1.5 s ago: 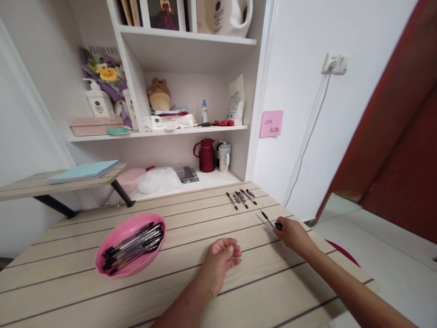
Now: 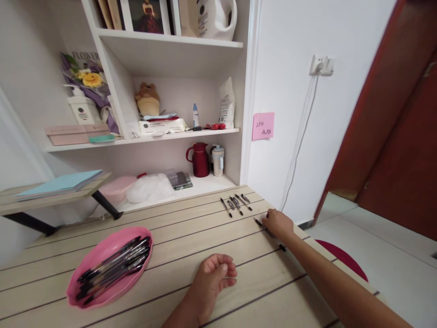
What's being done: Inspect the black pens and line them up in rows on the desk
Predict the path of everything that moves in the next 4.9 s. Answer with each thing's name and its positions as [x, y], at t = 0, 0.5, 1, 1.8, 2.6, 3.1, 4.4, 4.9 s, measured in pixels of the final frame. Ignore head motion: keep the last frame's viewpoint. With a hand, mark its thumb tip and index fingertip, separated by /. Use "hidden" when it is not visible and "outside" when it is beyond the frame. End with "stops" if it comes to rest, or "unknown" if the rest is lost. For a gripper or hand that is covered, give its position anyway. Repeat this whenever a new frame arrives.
clear and black pen cap: [272, 219] [269, 219] [268, 222] [270, 226] stops
left hand: [230, 267]/[230, 262] [228, 265]/[230, 262] [229, 265]/[231, 262] [229, 266]/[231, 262] [229, 267]/[230, 262] [229, 267]/[231, 262] [230, 268]/[231, 264] [185, 246]/[189, 230]
right hand: [267, 220]/[268, 220] [270, 211]/[270, 215] [274, 224]/[274, 226] [287, 234]/[286, 236] [282, 238]/[281, 240] [282, 238]/[282, 241] [282, 243]/[290, 251] [245, 280]/[254, 300]

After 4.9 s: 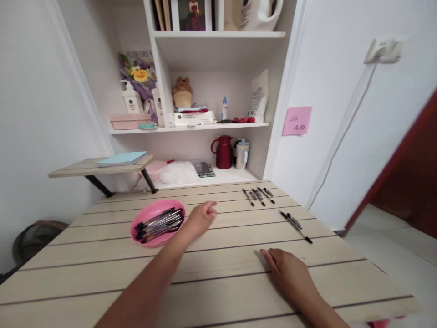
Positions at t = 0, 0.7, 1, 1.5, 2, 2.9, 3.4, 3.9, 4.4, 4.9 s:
black pen with clear barrel: hidden hidden [220, 242] [227, 252] [230, 258] [229, 257] [229, 258] [231, 258] [229, 261] [228, 262]
clear and black pen cap: hidden hidden [223, 223] [233, 232] [246, 224] [291, 234] [290, 235] [284, 221] stops
left hand: [214, 216]/[218, 205] [167, 213]/[166, 214] [227, 232]/[227, 235] [235, 240]/[232, 238] [235, 250]/[242, 246] [234, 246]/[240, 245] [235, 246]/[241, 245] [238, 246]/[241, 249] [240, 249]/[236, 248] [237, 243]/[238, 247]
right hand: [265, 252]/[272, 269] [260, 257]/[268, 271] [236, 219]/[227, 223] [233, 217]/[231, 228] [247, 212]/[245, 218] [290, 238]/[288, 234] [296, 242]/[301, 246] [285, 226]/[290, 231] [239, 232]/[243, 241] [236, 231]/[240, 239]

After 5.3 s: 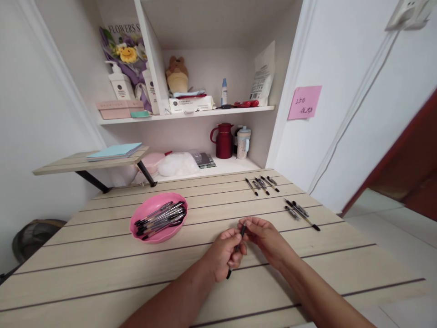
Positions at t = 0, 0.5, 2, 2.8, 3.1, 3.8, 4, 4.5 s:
left hand: [244, 235]/[244, 239] [243, 235]/[242, 239] [245, 238]/[247, 232] [245, 239]/[248, 232] [246, 239]/[249, 233] [246, 239]/[249, 233] [246, 238]/[249, 233] [241, 231]/[245, 229]
right hand: [246, 221]/[243, 224] [243, 219]/[244, 231] [257, 212]/[257, 211] [304, 222]/[302, 222] [302, 222]/[302, 221] [298, 218]/[303, 222] [298, 218]/[303, 222] [270, 233]/[278, 248]

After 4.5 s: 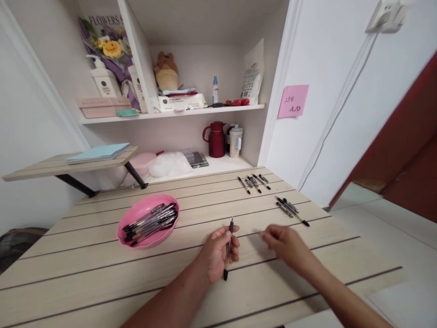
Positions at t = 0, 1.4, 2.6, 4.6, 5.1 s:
black pen with clear barrel: [229, 251] [283, 213] stops
left hand: [233, 232]/[237, 229] [230, 229]/[234, 227] [150, 217]/[151, 219] [221, 222]/[220, 227] [221, 223]/[221, 228]
right hand: [261, 232]/[270, 247] [289, 222]/[295, 229] [255, 244]/[261, 255] unknown

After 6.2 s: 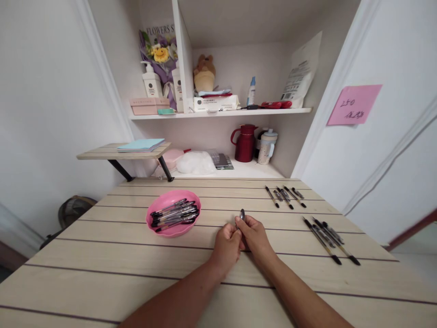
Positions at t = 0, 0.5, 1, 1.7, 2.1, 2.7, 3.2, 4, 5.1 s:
capped black pen with clear barrel: [240, 232] [241, 232] [240, 233] [231, 234] [222, 228] [206, 238] hidden hidden hidden
left hand: [242, 229]/[240, 237] [242, 228]/[240, 236] [242, 228]/[240, 236] [234, 226]/[236, 235] [222, 233]/[222, 235] [201, 241]/[202, 241] [171, 209]/[170, 212] [215, 255]/[214, 263] [207, 259]/[209, 261]
right hand: [238, 219]/[240, 228] [237, 220]/[238, 228] [237, 219]/[238, 229] [241, 217]/[242, 228] [260, 242]/[263, 253] [315, 270]/[315, 275] [350, 254]/[352, 259] [307, 254]/[311, 263] unknown

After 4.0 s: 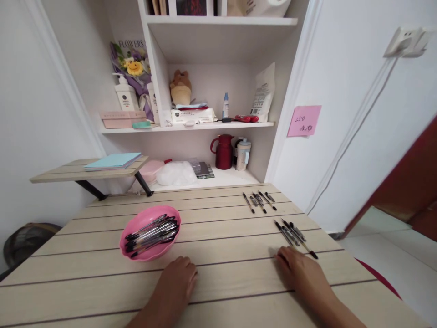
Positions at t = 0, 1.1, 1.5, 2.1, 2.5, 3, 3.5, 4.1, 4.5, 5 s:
left hand: [195, 275]/[194, 284] [187, 280]/[190, 282] [192, 288]/[190, 294] [190, 306]/[185, 317] [192, 304]/[188, 315] [218, 279]/[213, 281] [209, 233]/[207, 221] [193, 227]/[194, 229] [201, 235]/[200, 225] [205, 237]/[203, 212]

